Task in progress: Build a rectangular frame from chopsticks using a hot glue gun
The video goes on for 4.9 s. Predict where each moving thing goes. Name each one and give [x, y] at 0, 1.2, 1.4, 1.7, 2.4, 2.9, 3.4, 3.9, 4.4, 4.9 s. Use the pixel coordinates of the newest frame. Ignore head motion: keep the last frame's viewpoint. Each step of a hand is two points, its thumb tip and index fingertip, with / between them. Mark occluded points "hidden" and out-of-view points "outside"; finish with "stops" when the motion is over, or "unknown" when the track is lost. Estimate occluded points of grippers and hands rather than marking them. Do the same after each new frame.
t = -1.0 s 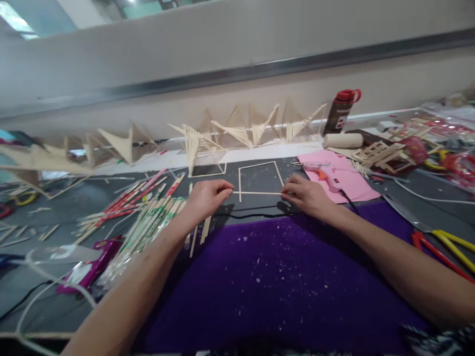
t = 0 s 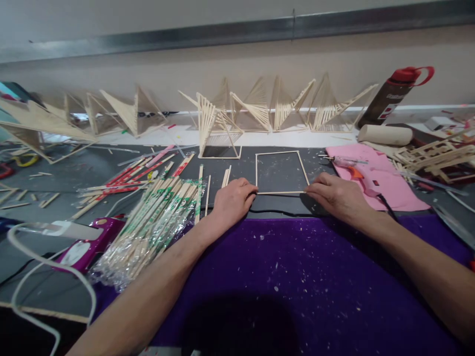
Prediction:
wooden chopstick: [281, 193] [280, 192] [280, 192] [288, 192] [277, 179] [286, 195] [287, 199] stops
pink hot glue gun: [359, 172] [359, 172] [359, 172] [359, 172] [359, 172] [361, 167] [348, 165] [330, 162] [323, 166] [318, 166]
left hand: [255, 195]/[258, 192] [256, 192]/[257, 190] [254, 191]/[257, 188] [277, 190]/[279, 187] [285, 182]/[287, 181] [292, 190]/[294, 194] [294, 194]/[296, 198] stops
right hand: [311, 193]/[307, 194] [307, 194]/[307, 194] [308, 194]/[306, 194] [308, 193]/[306, 193] [310, 196]/[305, 195] [365, 176]/[369, 180] unknown

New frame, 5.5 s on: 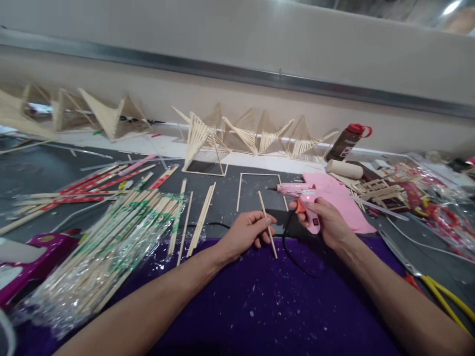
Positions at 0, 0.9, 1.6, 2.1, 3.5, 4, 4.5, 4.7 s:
right hand: [304, 203]/[299, 202] [303, 204]/[300, 215] [302, 205]/[304, 217] [302, 205]/[304, 219] [303, 206]/[303, 220] [303, 206]/[302, 219] [305, 204]/[303, 217] [306, 203]/[304, 216]

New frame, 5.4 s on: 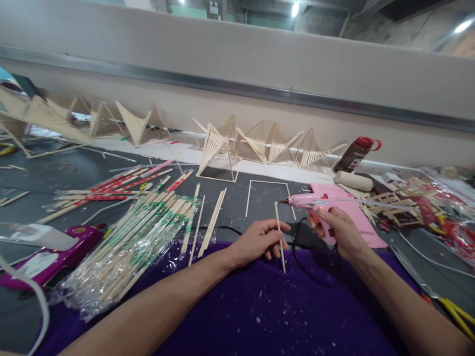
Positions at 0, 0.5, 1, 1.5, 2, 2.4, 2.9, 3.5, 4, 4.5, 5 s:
wooden chopstick: [280, 237] [249, 192] [247, 191] [246, 191] [246, 192] [245, 192] [245, 191] [257, 200] [259, 201] stops
pink hot glue gun: [316, 205] [319, 203] [315, 206] [315, 205] [313, 207] [314, 206] [314, 206] [346, 195] [339, 198] [340, 202] [340, 206]
left hand: [284, 235]/[290, 233] [251, 191]/[253, 189] [245, 189]/[248, 187] [245, 189]/[247, 188] [245, 190]/[247, 188] [244, 190]/[247, 187] [245, 190]/[248, 188] [257, 198]/[259, 196] [260, 200]/[262, 199] stops
right hand: [317, 210]/[315, 223] [320, 210]/[313, 219] [315, 212]/[316, 225] [315, 213]/[316, 225] [313, 214]/[316, 229] [313, 213]/[316, 229] [313, 214]/[315, 230] [351, 195]/[350, 199] [346, 205]/[342, 206] [349, 214]/[348, 218] [347, 216]/[348, 219]

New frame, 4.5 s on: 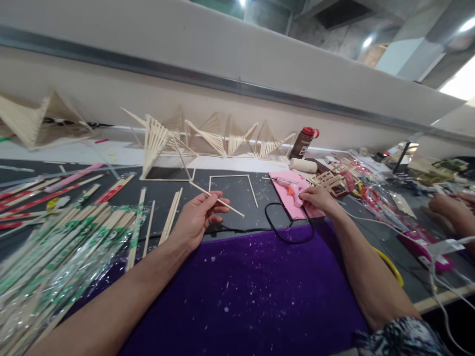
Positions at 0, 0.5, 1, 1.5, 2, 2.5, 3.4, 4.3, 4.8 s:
wooden chopstick: [217, 199] [218, 201] [216, 200] [211, 196] [229, 202] [230, 214] stops
left hand: [217, 198]/[221, 196] [218, 199]/[221, 197] [224, 203]/[227, 202] [220, 200]/[225, 199] [198, 211]/[202, 209] [206, 212]/[214, 210] [207, 212]/[212, 212] [209, 211]/[212, 212] [203, 211]/[211, 211]
right hand: [300, 196]/[301, 200] [299, 198]/[301, 200] [236, 215]/[237, 214] [223, 203]/[227, 202] [246, 199]/[244, 202] [244, 209]/[243, 210] [241, 210]/[241, 212] stops

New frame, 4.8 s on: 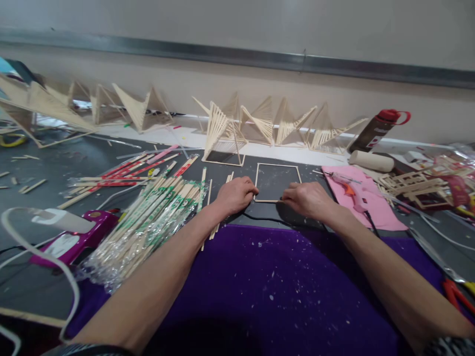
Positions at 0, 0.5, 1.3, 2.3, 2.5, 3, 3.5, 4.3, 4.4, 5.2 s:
wooden chopstick: [277, 202] [280, 202] [288, 201] [288, 200] [289, 199] [288, 200] [289, 201] [279, 201] stops
left hand: [251, 193]/[257, 195] [256, 189]/[260, 187] [290, 199]/[282, 203] [288, 198]/[282, 202] [288, 199]/[282, 202] [289, 199]/[282, 203] [288, 199]/[283, 203] [257, 190]/[259, 188] [256, 191]/[259, 188] [254, 197]/[259, 198]
right hand: [285, 200]/[285, 202] [307, 187]/[307, 191] [306, 191]/[306, 192] [305, 190]/[308, 195] [309, 197]/[307, 194] [306, 204]/[304, 202] stops

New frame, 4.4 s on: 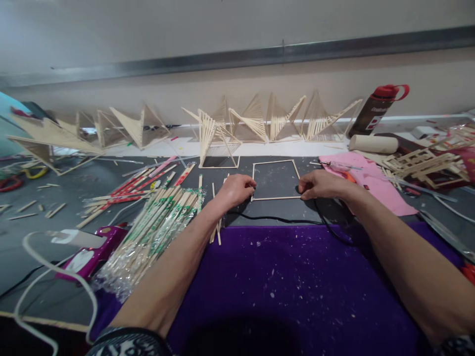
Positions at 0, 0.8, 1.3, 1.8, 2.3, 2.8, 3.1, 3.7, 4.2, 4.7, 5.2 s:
left hand: [252, 190]/[255, 187] [251, 197]/[256, 197] [251, 197]/[256, 198] [251, 196]/[256, 195] [251, 198]/[255, 195] [252, 195]/[255, 195] [251, 195]/[255, 195] [247, 198]/[255, 195] [249, 196]/[256, 196] stops
right hand: [304, 198]/[302, 195] [304, 198]/[303, 196] [303, 198]/[303, 196] [303, 198]/[302, 195] [303, 198]/[302, 195] [311, 195]/[308, 193] [309, 196]/[306, 194] [281, 195]/[279, 197] stops

